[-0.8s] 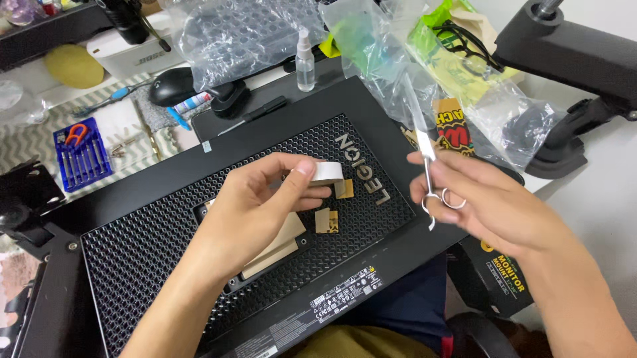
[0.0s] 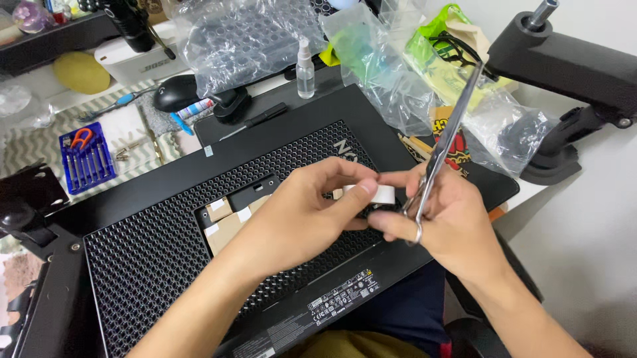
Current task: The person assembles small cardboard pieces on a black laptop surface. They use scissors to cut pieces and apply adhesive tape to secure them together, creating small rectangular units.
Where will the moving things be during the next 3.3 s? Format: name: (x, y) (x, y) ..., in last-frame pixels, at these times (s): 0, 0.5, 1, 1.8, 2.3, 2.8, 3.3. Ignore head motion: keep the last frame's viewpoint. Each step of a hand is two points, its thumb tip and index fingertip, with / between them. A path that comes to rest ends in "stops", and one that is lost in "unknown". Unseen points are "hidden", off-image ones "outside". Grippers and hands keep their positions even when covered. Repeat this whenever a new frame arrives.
silver metal scissors: (435, 162) (446, 169) (463, 169) (398, 260) (404, 226) (452, 209) (441, 171)
roll of white adhesive tape: (366, 195) (378, 212) (394, 216) (387, 157) (384, 159) (362, 152) (388, 132)
left hand: (373, 186)/(380, 188) (360, 198)/(354, 214) (361, 207)/(390, 207) (360, 150)/(379, 140) (358, 160)/(362, 137) (338, 143)/(329, 120) (393, 109)/(385, 86)
right hand: (377, 222)/(413, 198) (381, 232)/(425, 210) (416, 240)/(443, 207) (412, 337)/(375, 305) (449, 295)/(382, 271) (424, 277)/(422, 262) (425, 229)/(425, 176)

